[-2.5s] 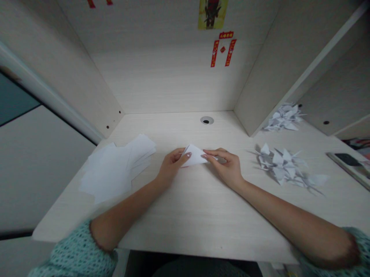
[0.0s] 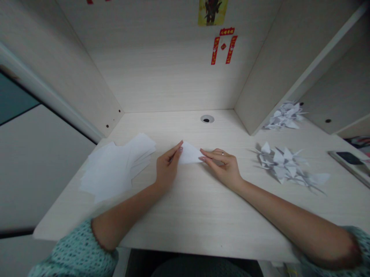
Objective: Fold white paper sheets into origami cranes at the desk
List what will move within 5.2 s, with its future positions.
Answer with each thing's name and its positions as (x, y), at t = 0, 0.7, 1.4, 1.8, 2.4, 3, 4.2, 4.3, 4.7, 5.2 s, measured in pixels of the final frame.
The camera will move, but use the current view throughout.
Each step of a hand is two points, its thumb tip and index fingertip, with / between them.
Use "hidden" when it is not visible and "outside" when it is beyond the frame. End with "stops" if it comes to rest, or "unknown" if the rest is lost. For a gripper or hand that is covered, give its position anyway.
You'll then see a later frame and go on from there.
folded white paper sheet: (190, 154) (194, 159) (193, 161) (190, 146) (197, 146) (191, 146) (192, 143) stops
left hand: (182, 149)/(182, 142) (189, 154)/(190, 147) (191, 154)/(191, 150) (183, 140)/(182, 137) (188, 140)/(188, 137) (186, 139)/(184, 137) (195, 151)/(192, 157) stops
right hand: (203, 159)/(199, 151) (201, 159)/(197, 150) (199, 161)/(195, 152) (197, 154)/(197, 155) (193, 149)/(196, 154) (193, 149)/(197, 158) (195, 148)/(199, 157) (197, 146)/(200, 155) (202, 142)/(204, 148) (207, 137)/(207, 145)

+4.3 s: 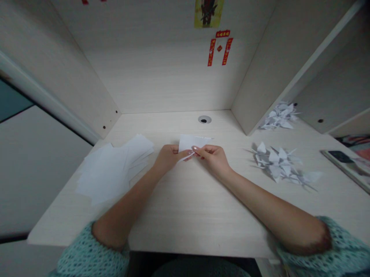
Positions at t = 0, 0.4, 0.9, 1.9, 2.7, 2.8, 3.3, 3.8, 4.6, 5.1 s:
left hand: (192, 151)/(190, 158) (192, 152)/(189, 157) (191, 151)/(188, 157) (182, 142)/(181, 141) (188, 144)/(187, 153) (185, 142)/(184, 150) (177, 138)/(178, 139) (172, 135)/(168, 145) (169, 136)/(169, 147) (168, 135)/(170, 147)
right hand: (195, 147)/(197, 156) (199, 142)/(201, 149) (204, 138)/(205, 145) (195, 147)/(197, 147) (188, 154)/(188, 160) (187, 155)/(188, 160) (186, 157)/(187, 163) (185, 158)/(187, 164) stops

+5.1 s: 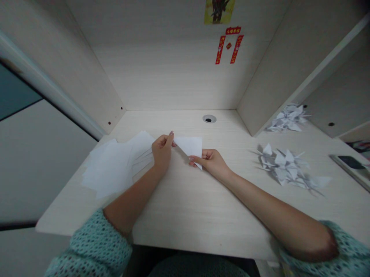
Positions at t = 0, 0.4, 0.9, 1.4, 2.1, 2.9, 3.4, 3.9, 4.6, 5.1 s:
folded white paper sheet: (191, 147) (191, 147) (190, 148) (199, 139) (196, 144) (197, 143) (191, 146) (188, 141) (195, 137) (198, 136)
left hand: (173, 133)/(174, 144) (171, 133)/(174, 145) (169, 133)/(174, 144) (187, 142)/(189, 143) (188, 142)/(189, 148) (191, 145)/(191, 137) (183, 139)/(185, 147) (172, 134)/(175, 141) (177, 136)/(178, 139) (186, 139)/(185, 136)
right hand: (189, 157)/(192, 164) (189, 157)/(191, 164) (189, 158)/(192, 164) (195, 150)/(194, 153) (208, 139)/(201, 149) (201, 149)/(197, 146) (191, 159)/(192, 142) (193, 156)/(193, 143) (206, 142)/(206, 146) (208, 139)/(208, 144)

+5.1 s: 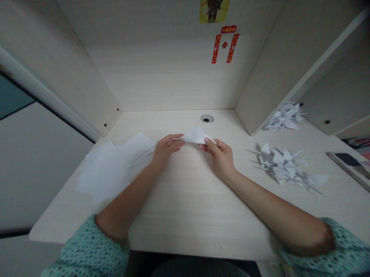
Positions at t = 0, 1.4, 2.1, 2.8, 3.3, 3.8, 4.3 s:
folded white paper sheet: (195, 137) (187, 144) (186, 144) (186, 145) (192, 152) (190, 150) (195, 149)
left hand: (183, 140)/(183, 137) (182, 139)/(178, 133) (180, 139)/(177, 133) (181, 139)/(179, 134) (189, 146)/(189, 140) (187, 142)/(186, 140) (188, 142)/(188, 142)
right hand: (206, 140)/(206, 145) (198, 146)/(200, 150) (197, 148)/(197, 143) (197, 148)/(197, 144) (197, 150)/(193, 143) (196, 149)/(202, 134) (193, 151)/(196, 159)

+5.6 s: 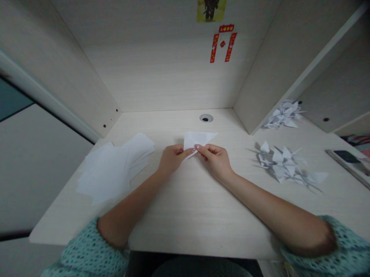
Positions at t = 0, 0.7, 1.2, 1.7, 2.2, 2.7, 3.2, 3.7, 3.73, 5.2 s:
folded white paper sheet: (194, 142) (191, 144) (189, 143) (186, 139) (193, 144) (188, 152) (186, 150) (178, 145) (176, 144) (183, 149)
left hand: (195, 151)/(192, 157) (192, 151)/(189, 159) (189, 151)/(185, 158) (187, 147)/(184, 152) (197, 154)/(196, 153) (191, 148)/(187, 156) (191, 145)/(185, 156) (181, 139)/(176, 149) (178, 137)/(174, 147) (183, 141)/(182, 150)
right hand: (197, 146)/(199, 155) (201, 142)/(201, 152) (207, 138)/(207, 144) (216, 134)/(203, 140) (199, 147)/(198, 154) (194, 151)/(194, 158) (192, 152)/(198, 162) (187, 158)/(192, 166) (186, 159)/(191, 167) (190, 155)/(193, 148)

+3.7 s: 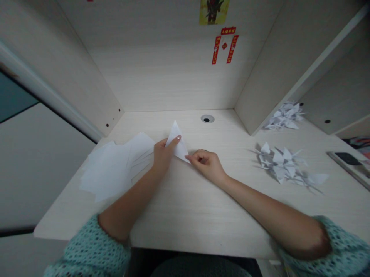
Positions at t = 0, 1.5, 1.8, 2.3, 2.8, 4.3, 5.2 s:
folded white paper sheet: (177, 144) (184, 149) (184, 149) (178, 142) (184, 144) (190, 140) (193, 150)
left hand: (179, 136)/(175, 146) (184, 141)/(183, 150) (184, 141)/(184, 151) (178, 135)/(176, 144) (182, 135)/(188, 137) (183, 145)/(185, 139) (195, 150)/(193, 137)
right hand: (188, 159)/(192, 166) (191, 154)/(195, 148) (190, 155)/(202, 146) (195, 154)/(200, 149) (191, 156)/(189, 145) (205, 147)/(198, 141) (198, 148)/(202, 141)

